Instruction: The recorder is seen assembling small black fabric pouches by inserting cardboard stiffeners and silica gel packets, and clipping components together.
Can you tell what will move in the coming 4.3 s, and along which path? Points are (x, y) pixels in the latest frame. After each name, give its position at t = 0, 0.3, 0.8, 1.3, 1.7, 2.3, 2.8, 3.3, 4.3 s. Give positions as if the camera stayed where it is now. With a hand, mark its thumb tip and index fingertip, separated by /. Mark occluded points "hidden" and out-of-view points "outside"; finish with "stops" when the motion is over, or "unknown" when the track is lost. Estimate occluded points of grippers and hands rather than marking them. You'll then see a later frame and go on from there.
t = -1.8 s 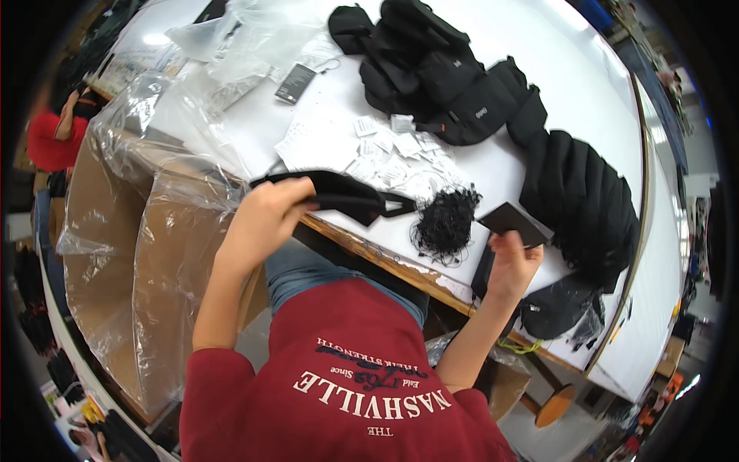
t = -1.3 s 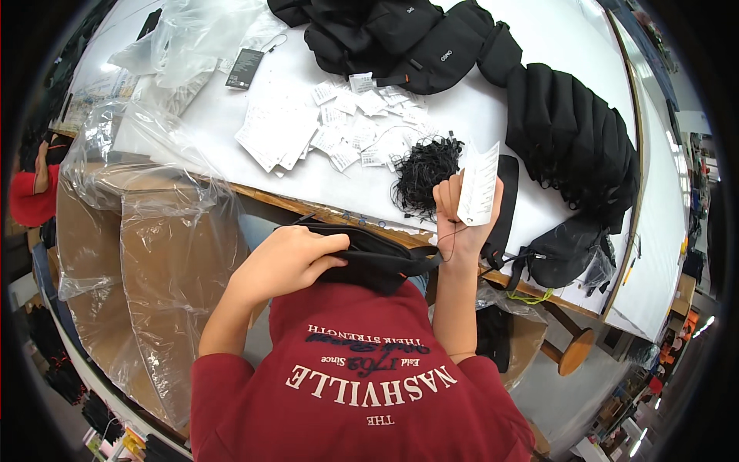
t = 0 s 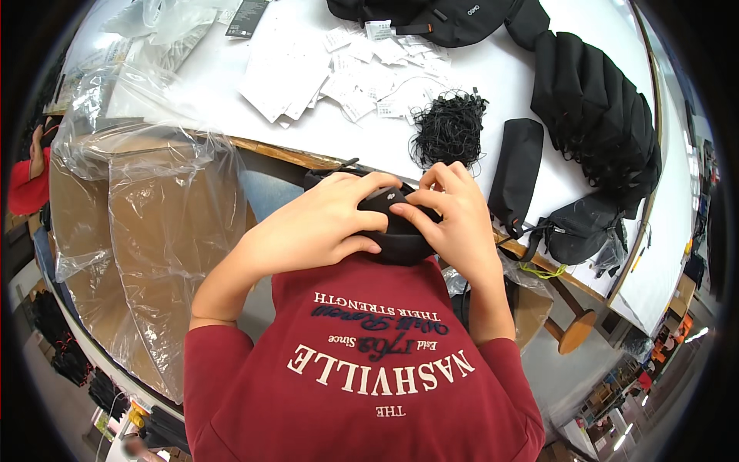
black zippered fabric pouch: (375, 219) (364, 217) (370, 216) (377, 208) (360, 159) (348, 146) (345, 159) (350, 152) (338, 142)
black and white hang tag: (387, 206) (378, 208) (373, 212) (383, 207) (390, 176) (445, 157) (438, 161) (394, 161) hidden
white silica gel packet: (358, 105) (355, 104) (377, 120) hidden hidden hidden hidden hidden hidden
left hand: (374, 250)/(375, 225) (358, 106)/(361, 81) (372, 134)/(375, 116) (326, 156)/(320, 130) (335, 176)/(375, 147) (320, 156)/(342, 135) (317, 177)/(344, 147) (337, 167)/(349, 136) (313, 130)/(320, 108)
right hand: (402, 209)/(414, 204) (400, 217)/(403, 211) (391, 224)/(396, 215) (398, 223)/(398, 214) (401, 188)/(402, 174) (460, 169)/(458, 166) (459, 153)/(448, 157) (408, 171)/(418, 167) (419, 187)/(414, 187)

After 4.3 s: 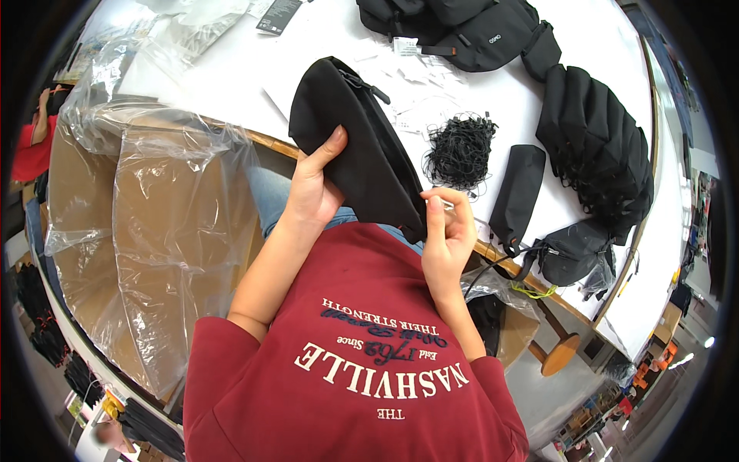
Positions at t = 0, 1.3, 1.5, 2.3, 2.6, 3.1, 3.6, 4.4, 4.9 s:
black zippered fabric pouch: (358, 148) (367, 150) (359, 150) (402, 180) (397, 188) (385, 174) (365, 151) (368, 156) (388, 161)
left hand: (336, 133)/(343, 113) (341, 133)/(361, 121) (329, 129)/(352, 119) (399, 160)/(403, 138) (396, 160)/(402, 144) (381, 134)/(396, 134) (349, 108)/(373, 112) (361, 116)/(380, 123) (350, 121)/(376, 118)
right hand: (432, 199)/(426, 198) (393, 209)/(394, 191) (389, 204)/(389, 194) (449, 152)/(463, 131) (452, 160)/(456, 156) (416, 207)/(418, 203) (388, 233)/(388, 229) (385, 234)/(386, 228) (426, 213)/(411, 168)

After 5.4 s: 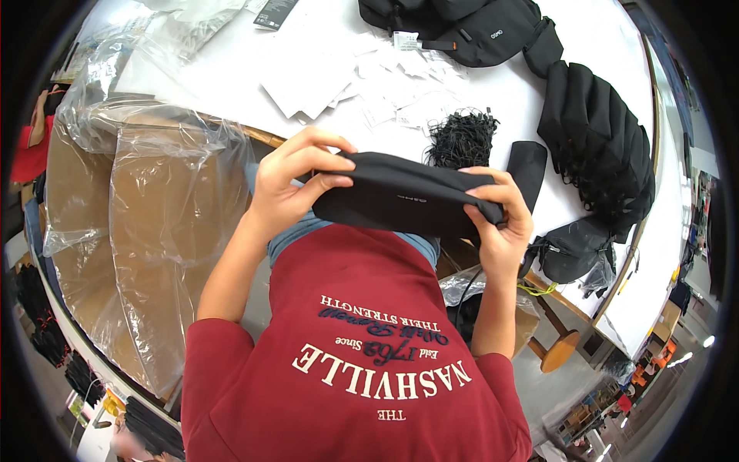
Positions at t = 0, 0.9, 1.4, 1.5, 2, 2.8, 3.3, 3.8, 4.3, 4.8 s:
black zippered fabric pouch: (404, 196) (365, 238) (498, 205) (541, 201) (522, 192) (525, 187) (530, 180) (545, 200) (582, 294) (637, 213)
black zippered fabric pouch: (527, 179) (527, 179) (527, 179) (527, 179) (527, 179) (527, 179) (527, 179) (605, 241) (623, 308) (664, 223)
left hand: (343, 175)/(345, 163) (327, 214)/(314, 206) (315, 164)/(317, 165) (330, 168)/(331, 171) (382, 207)/(385, 208) (383, 218)/(388, 220) (367, 205)/(373, 209) (504, 211)/(497, 209) (616, 238)/(622, 240) (614, 208)/(631, 207)
right hand: (456, 210)/(468, 195) (421, 242)/(425, 240) (537, 255)/(542, 258) (559, 252)/(564, 256) (512, 222)/(541, 208) (479, 223)/(517, 187) (503, 217)/(542, 191) (537, 220)/(550, 212) (574, 315)/(572, 294) (644, 213)/(644, 216)

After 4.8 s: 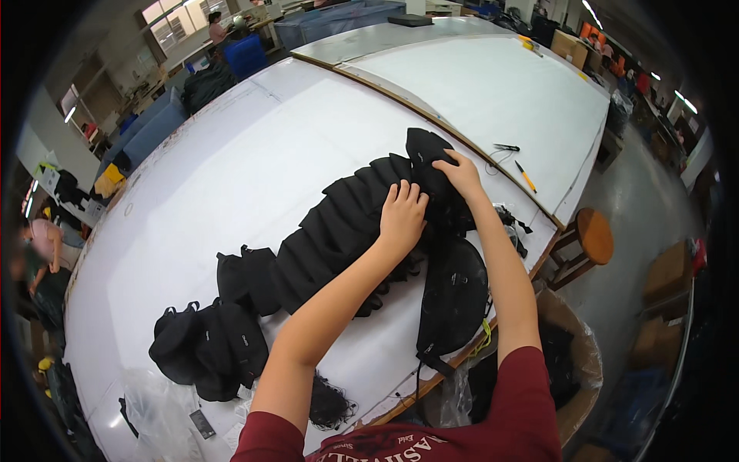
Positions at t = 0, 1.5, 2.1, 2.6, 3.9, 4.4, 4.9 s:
black zippered pouch with white logo: (245, 341) (245, 341) (245, 341) (245, 341) (245, 341) (245, 341) (263, 377)
black and white hang tag: hidden (257, 435) (249, 441) (244, 442) outside (280, 441) (290, 421)
black tag string fastener: hidden hidden (258, 410) (263, 441) (277, 454) (287, 434) (296, 414)
left hand: (421, 221)/(421, 196) (262, 442)/(219, 436) (260, 446)/(222, 440) (260, 455)/(230, 434) (268, 457)/(274, 452) (264, 401)/(260, 397) (285, 406)/(282, 403)
right hand: (433, 166)/(443, 153) (290, 414)/(286, 409) (259, 406)/(257, 404) (264, 440)/(268, 440) (281, 451)/(280, 448) (286, 435)/(291, 435) (300, 419)/(303, 417)

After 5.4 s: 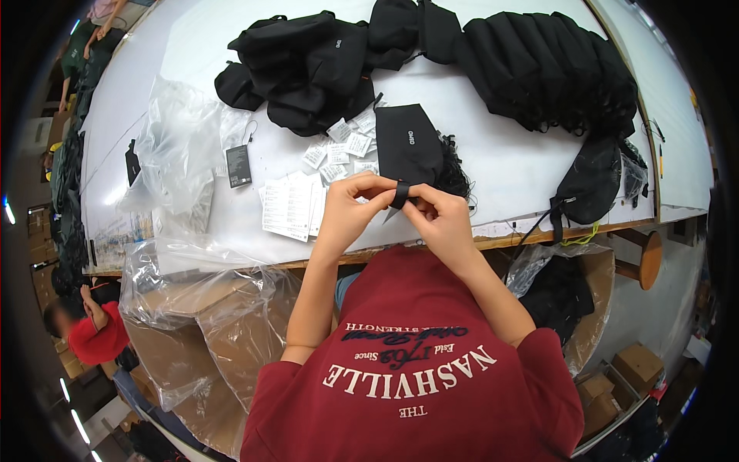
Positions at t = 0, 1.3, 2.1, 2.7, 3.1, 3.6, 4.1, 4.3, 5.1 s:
black zippered pouch with white logo: (408, 146) (404, 154) (405, 157) (412, 162) (420, 188) (420, 218) (415, 229) (413, 273) (397, 289)
black and white hang tag: (394, 211) (406, 220) (426, 237) (441, 249) (462, 262) (453, 264) (479, 266) (484, 250) (501, 197)
left hand: (392, 194)/(397, 184) (394, 208)/(395, 204) (404, 217)/(398, 215) (430, 271)/(429, 267) (404, 213)/(409, 191) (405, 228)/(415, 215) (387, 261)/(404, 252) (384, 297)/(385, 284) (384, 300)/(374, 291)
right hand: (405, 202)/(405, 194) (428, 182)/(433, 169) (412, 206)/(409, 193) (385, 177)/(409, 166) (439, 187)/(449, 188) (438, 211)/(443, 210) (438, 199)/(443, 198) (424, 240)/(419, 239) (542, 217)/(502, 205)

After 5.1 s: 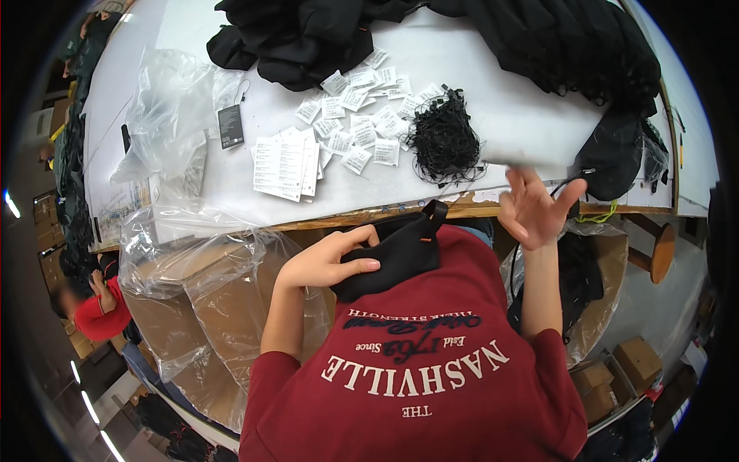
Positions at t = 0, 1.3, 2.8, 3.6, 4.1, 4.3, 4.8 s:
black zippered pouch with white logo: (390, 254) (396, 247) (344, 172) (352, 159) (371, 177) (394, 202) (357, 169)
black and white hang tag: (514, 156) (393, 235) hidden hidden hidden hidden hidden
left hand: (380, 266)/(369, 256) (386, 257)/(381, 234) (342, 199)/(354, 167) (362, 171)/(345, 147) (378, 187)/(369, 159) (403, 207)/(402, 174) (351, 158)/(366, 151)
right hand: (561, 182)/(515, 164) (402, 241)/(424, 229) (396, 212)/(390, 187) (432, 209)/(440, 194) (451, 173)/(440, 150) (430, 133)/(428, 106) (418, 219)/(415, 211)

